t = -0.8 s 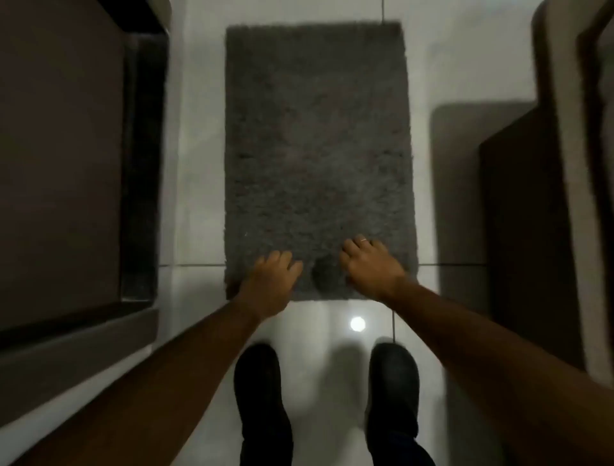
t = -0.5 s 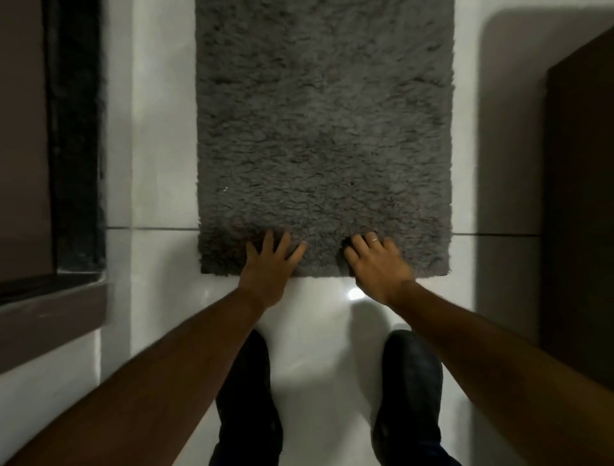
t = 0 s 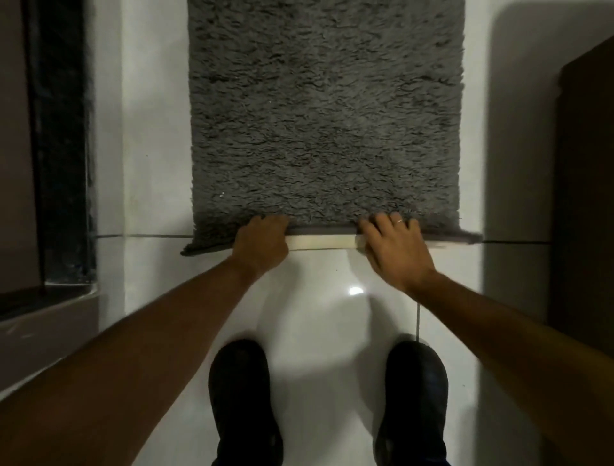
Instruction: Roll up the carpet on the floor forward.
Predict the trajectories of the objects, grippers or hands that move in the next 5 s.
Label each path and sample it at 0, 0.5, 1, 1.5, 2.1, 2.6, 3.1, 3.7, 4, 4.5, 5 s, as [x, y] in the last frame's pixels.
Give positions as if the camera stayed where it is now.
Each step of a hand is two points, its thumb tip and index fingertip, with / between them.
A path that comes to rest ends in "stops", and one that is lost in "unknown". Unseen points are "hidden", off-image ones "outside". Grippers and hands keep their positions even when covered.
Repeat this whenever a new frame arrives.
gray shaggy carpet with cream backing: [326, 120] [327, 115] [322, 120] [322, 123] [316, 131] [317, 108] [323, 190] [324, 161] [325, 199] [327, 225] [330, 207]
left hand: [275, 238]/[283, 225] [277, 245]/[275, 216] [270, 239]/[266, 224] [274, 248]/[269, 231] [303, 305]/[279, 238] [286, 220]/[278, 169] [284, 306]/[284, 261] [284, 251]/[274, 184] [277, 277]/[278, 228] [273, 233]/[270, 195] [302, 222]/[282, 178]
right hand: [369, 247]/[367, 224] [373, 247]/[374, 223] [375, 239]/[378, 225] [375, 249]/[376, 228] [366, 238]/[375, 213] [345, 214]/[364, 156] [358, 300]/[360, 261] [344, 229]/[372, 174] [353, 262]/[369, 224] [346, 254]/[360, 195] [346, 183]/[361, 155]

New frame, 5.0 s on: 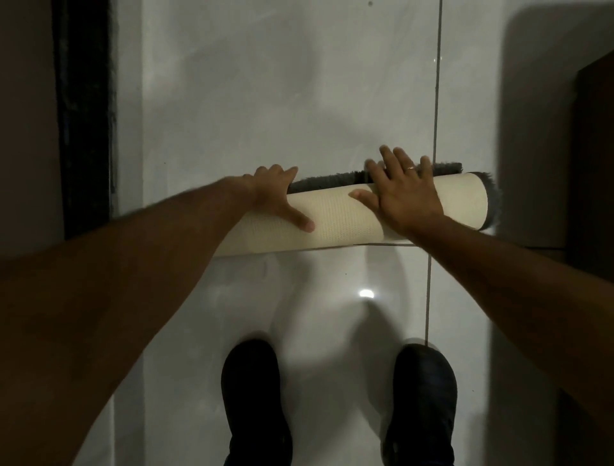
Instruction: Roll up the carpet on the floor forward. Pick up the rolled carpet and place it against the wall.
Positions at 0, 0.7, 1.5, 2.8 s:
gray shaggy carpet with cream backing: [341, 211] [320, 152] hidden outside
left hand: [313, 228]/[294, 184] [299, 170]/[311, 117] unknown
right hand: [356, 190]/[371, 162] [316, 196]/[323, 91] unknown

